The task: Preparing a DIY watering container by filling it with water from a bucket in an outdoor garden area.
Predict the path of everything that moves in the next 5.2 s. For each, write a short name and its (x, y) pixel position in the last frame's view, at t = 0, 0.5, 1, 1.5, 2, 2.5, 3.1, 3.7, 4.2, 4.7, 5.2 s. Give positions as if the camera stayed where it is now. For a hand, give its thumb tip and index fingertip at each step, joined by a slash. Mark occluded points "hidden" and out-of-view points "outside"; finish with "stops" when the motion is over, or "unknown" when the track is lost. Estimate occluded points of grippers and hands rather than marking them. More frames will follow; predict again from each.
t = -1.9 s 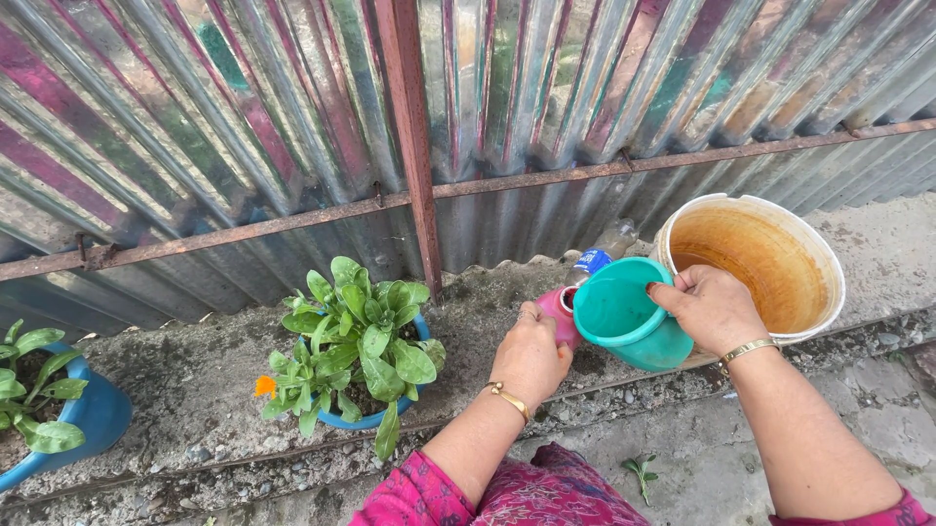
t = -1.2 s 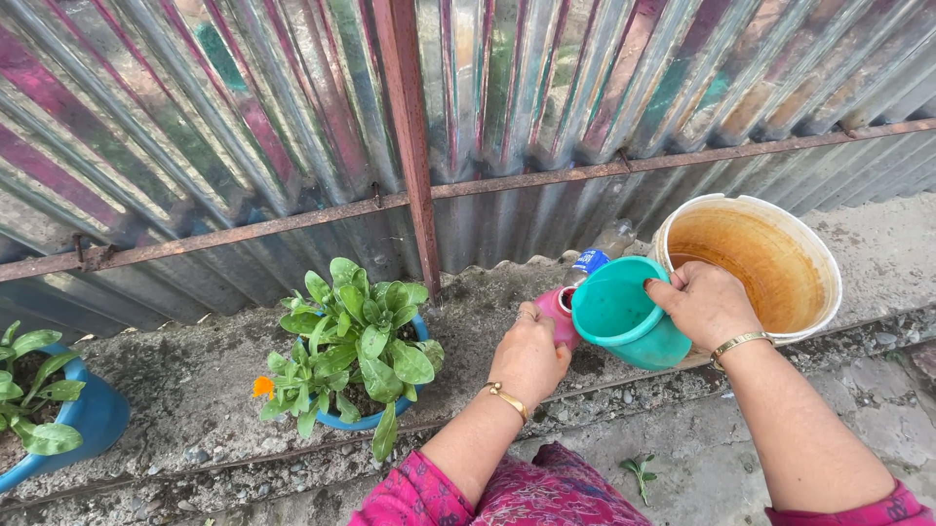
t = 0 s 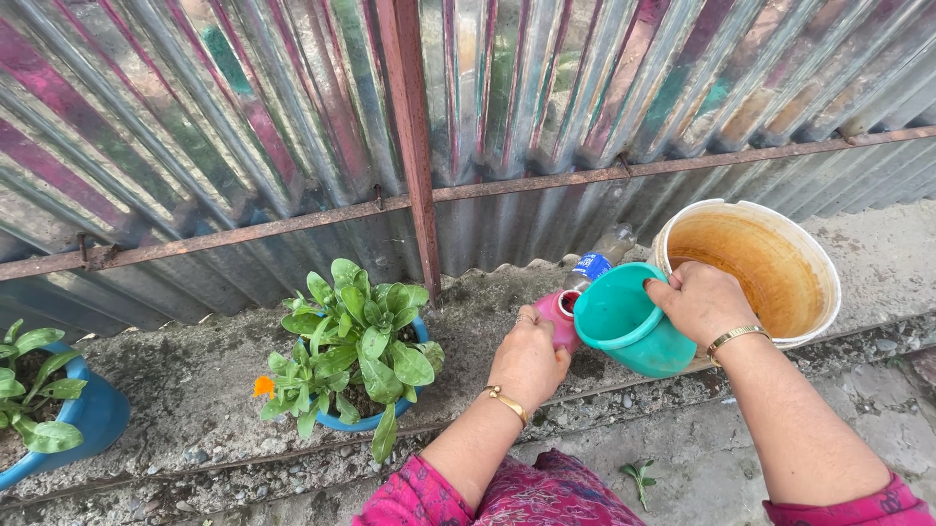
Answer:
right hand: (650, 286)/(676, 298) (650, 284)/(673, 296) (649, 282)/(673, 294) (649, 282)/(673, 292) (647, 278)/(669, 287) (644, 276)/(667, 282) (642, 273)/(668, 276) stops

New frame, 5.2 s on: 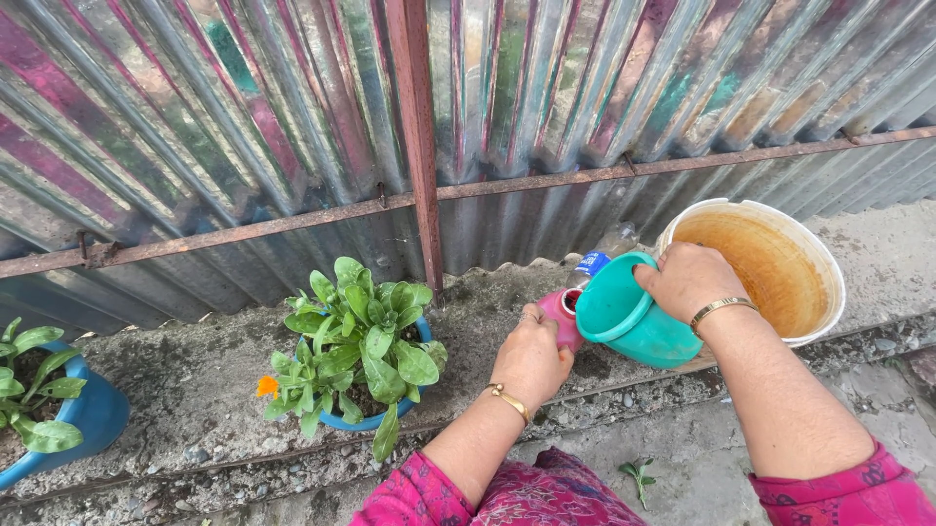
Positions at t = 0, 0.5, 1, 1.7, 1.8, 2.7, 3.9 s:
right hand: (640, 270)/(666, 279) (641, 269)/(665, 277) (639, 269)/(664, 275) (636, 267)/(662, 272) (636, 267)/(662, 273) (633, 263)/(658, 265) (626, 258)/(652, 260)

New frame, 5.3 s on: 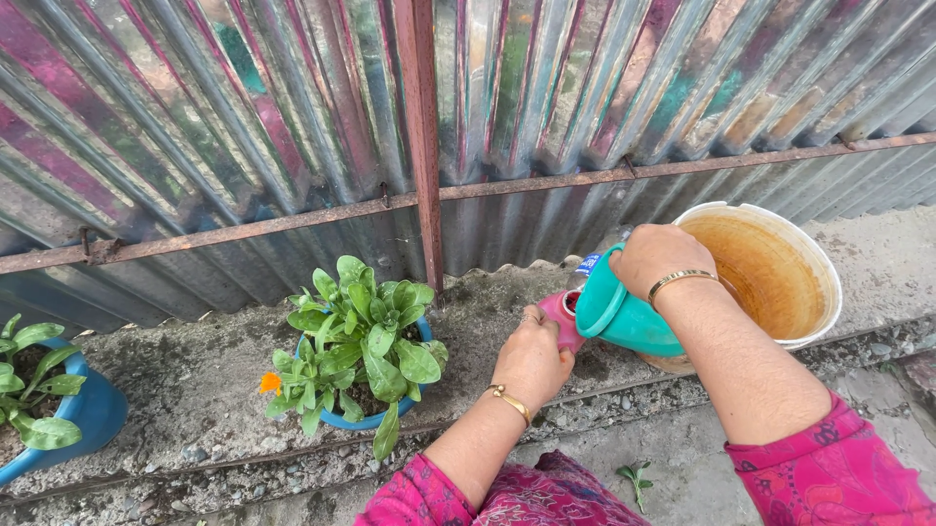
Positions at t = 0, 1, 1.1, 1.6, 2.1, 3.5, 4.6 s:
teal plastic mug: (624, 305) (618, 309) (618, 310) (615, 309) (612, 305) (708, 295) (681, 309)
left hand: (563, 352)/(552, 340) (563, 353)/(552, 337) (563, 352)/(552, 338) (563, 355)/(552, 338) (561, 353)/(550, 340) (700, 294)/(683, 258) (705, 300)/(690, 261)
right hand: (618, 253)/(640, 257) (606, 251)/(622, 253) (607, 250)/(621, 252) (608, 249)/(618, 250) (607, 249)/(618, 256) (720, 294)/(723, 273) (706, 305)/(711, 297)

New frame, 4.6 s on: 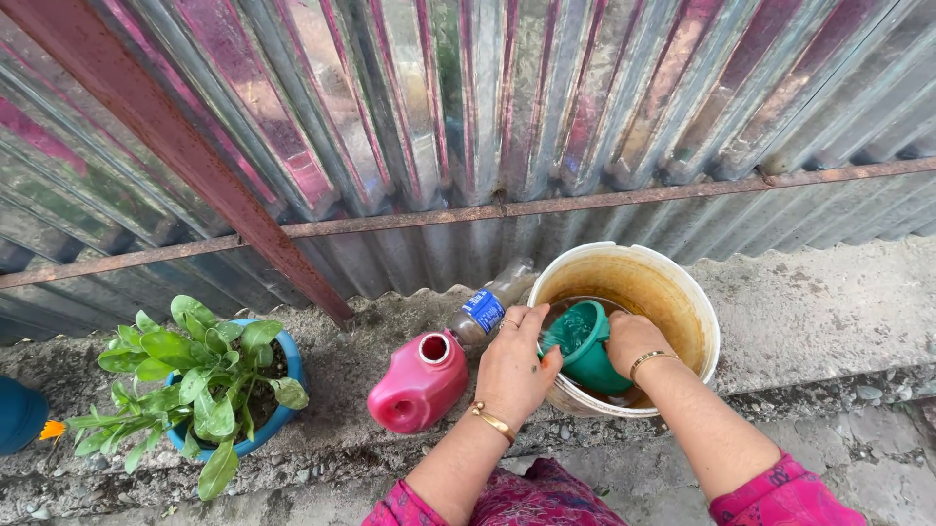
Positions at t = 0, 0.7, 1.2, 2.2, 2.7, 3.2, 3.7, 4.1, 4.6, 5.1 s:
teal plastic mug: (584, 345) (592, 309) (541, 304) (470, 379) (471, 382) stops
left hand: (554, 350)/(545, 306) (548, 358)/(522, 309) (504, 388)/(465, 323) (426, 448)/(404, 389) (394, 415)/(385, 389) (390, 409)/(383, 396) (391, 409)/(385, 392) stops
right hand: (608, 342)/(616, 333) (637, 336)/(645, 316) (601, 341)/(600, 318) (515, 392)/(518, 371) (508, 389)/(516, 371) (497, 391)/(511, 375) (497, 390)/(512, 372) stops

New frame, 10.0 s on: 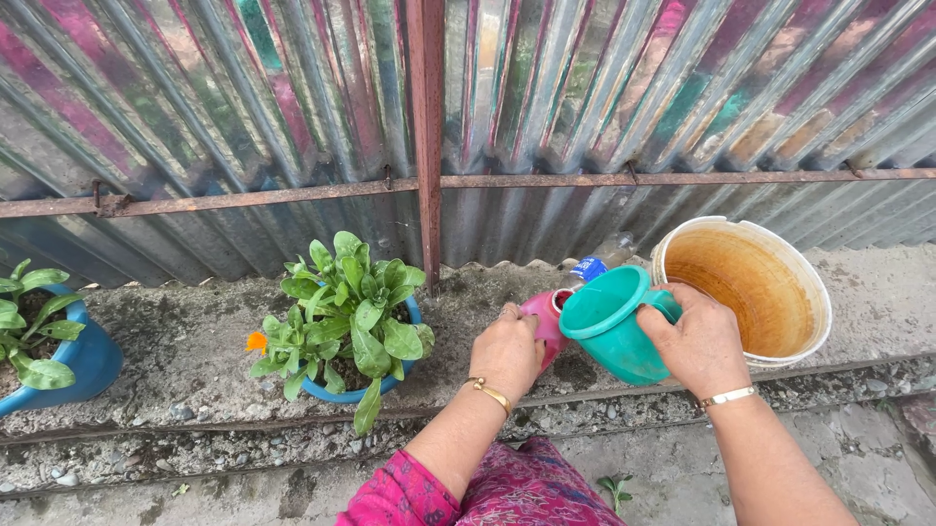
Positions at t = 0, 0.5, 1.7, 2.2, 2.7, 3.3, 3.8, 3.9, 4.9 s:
teal plastic mug: (619, 323) (618, 323) (619, 322) (618, 319) (619, 317) (617, 314) (617, 311) (617, 311) (609, 303)
right hand: (642, 309)/(655, 293) (640, 308)/(652, 290) (634, 304)/(652, 285) (633, 300)/(652, 284) (631, 297)/(650, 277) (627, 288)/(644, 270) (621, 285)/(640, 271) (621, 282)/(638, 269) (599, 265)/(626, 261)

